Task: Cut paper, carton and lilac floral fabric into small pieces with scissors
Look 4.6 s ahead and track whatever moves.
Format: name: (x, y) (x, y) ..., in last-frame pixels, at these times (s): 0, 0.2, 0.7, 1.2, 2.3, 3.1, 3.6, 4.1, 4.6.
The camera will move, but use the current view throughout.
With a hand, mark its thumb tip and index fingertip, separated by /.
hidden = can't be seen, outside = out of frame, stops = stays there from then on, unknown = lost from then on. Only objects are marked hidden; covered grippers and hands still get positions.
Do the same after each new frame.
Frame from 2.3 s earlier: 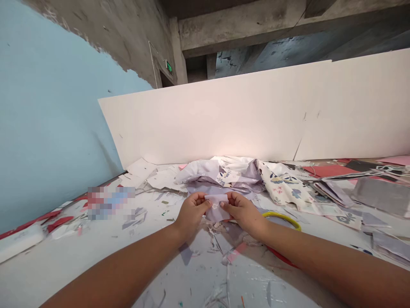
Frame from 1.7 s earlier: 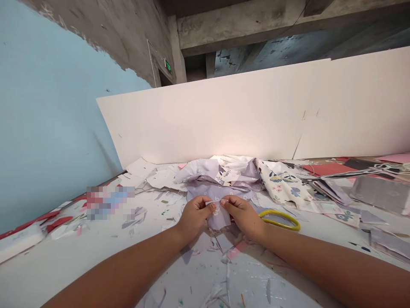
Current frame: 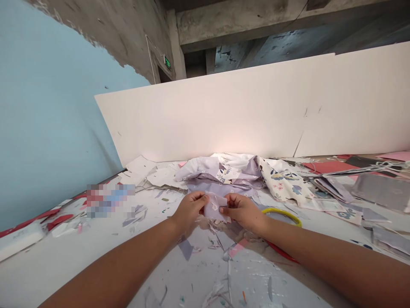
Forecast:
small lilac floral fabric piece: (216, 207) (215, 204) (215, 203) (214, 206) (209, 196) (213, 181) (223, 178) stops
left hand: (211, 195)/(212, 200) (208, 193)/(209, 199) (218, 202)/(213, 198) (217, 201)/(220, 202) (214, 200)/(210, 195) (218, 182)/(214, 178) (229, 181)/(224, 177) (230, 183)/(226, 181) (229, 184)/(225, 181)
right hand: (219, 211)/(225, 207) (220, 205)/(223, 204) (221, 203)/(226, 201) (219, 203)/(225, 203) (288, 240)/(280, 232) unknown

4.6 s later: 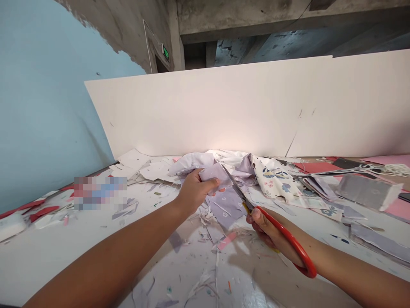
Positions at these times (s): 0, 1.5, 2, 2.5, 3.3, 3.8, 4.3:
right hand: (248, 209)/(263, 228) (250, 212)/(264, 236) (255, 210)/(254, 231) unknown

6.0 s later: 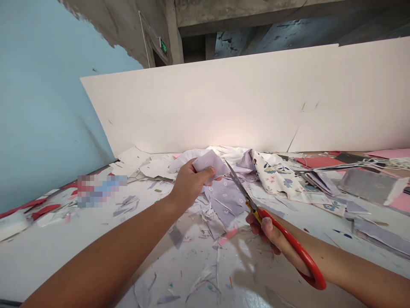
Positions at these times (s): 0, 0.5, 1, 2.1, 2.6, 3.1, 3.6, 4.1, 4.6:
left hand: (217, 167)/(213, 163) (217, 168)/(213, 164) (218, 169)/(213, 168) (214, 168)/(211, 170) stops
right hand: (259, 218)/(250, 228) (261, 215)/(250, 232) (262, 207)/(253, 230) (254, 209)/(252, 234) (255, 208)/(253, 233) (254, 210)/(257, 236) (252, 212)/(262, 237) (249, 213)/(264, 245) (257, 214)/(256, 237)

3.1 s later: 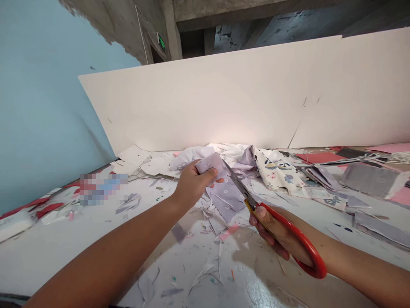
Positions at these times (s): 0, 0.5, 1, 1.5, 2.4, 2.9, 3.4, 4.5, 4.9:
small lilac floral fabric piece: (212, 166) (211, 167) (211, 167) (212, 168) (218, 175) (217, 175) (217, 175) (234, 194) (231, 192)
scissors with red and yellow handles: (256, 205) (256, 206) (254, 209) (257, 209) (256, 208) (254, 207) (254, 208) (271, 184) (252, 176)
left hand: (219, 167)/(215, 166) (217, 166)/(215, 166) (212, 163)/(212, 166) (213, 163)/(213, 168) (221, 171)/(220, 175) (221, 169)/(220, 176) (221, 170)/(222, 176) (242, 192)/(239, 195) (236, 191)/(231, 192)
right hand: (256, 205)/(258, 231) (253, 207)/(263, 232) (250, 208)/(265, 239) (258, 209)/(258, 231) (255, 207)/(256, 229) (252, 208)/(267, 237) (250, 209)/(266, 235) (254, 188)/(254, 197) (234, 196)/(248, 193)

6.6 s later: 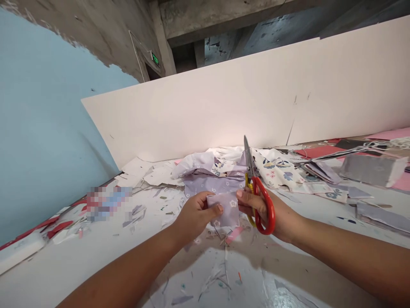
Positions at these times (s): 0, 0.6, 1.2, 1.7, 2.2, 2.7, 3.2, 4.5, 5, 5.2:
small lilac floral fabric piece: (224, 210) (226, 218) (225, 212) (222, 212) (226, 217) (223, 217) (220, 211) (187, 179) (189, 181) (190, 183)
scissors with red and yellow handles: (254, 183) (252, 187) (256, 185) (250, 189) (255, 187) (248, 190) (244, 192) (234, 212) stops
left hand: (224, 204)/(221, 204) (223, 204)/(220, 213) (221, 207)/(219, 205) (222, 207)/(220, 202) (225, 214)/(222, 211) (221, 203)/(220, 206) (229, 214)/(231, 213) (196, 181)/(195, 182) (199, 182)/(198, 186) (201, 183)/(200, 187)
right hand: (235, 193)/(244, 197) (231, 208)/(244, 206) (233, 201)/(237, 200) (231, 208)/(244, 209) (234, 205)/(247, 204) (230, 212)/(243, 207) (226, 216)/(240, 211) (225, 223)/(234, 234) (225, 215)/(235, 232) (225, 214)/(237, 232)

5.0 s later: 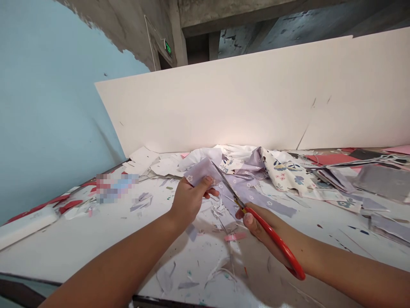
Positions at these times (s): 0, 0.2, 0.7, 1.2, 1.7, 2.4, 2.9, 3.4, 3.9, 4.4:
right hand: (240, 210)/(245, 228) (241, 209)/(248, 228) (240, 210)/(250, 228) (237, 210)/(251, 230) (233, 213)/(254, 232) (233, 216)/(252, 235) (242, 213)/(239, 222) (239, 214)/(238, 227) (237, 215)/(239, 230) (237, 213)/(244, 230)

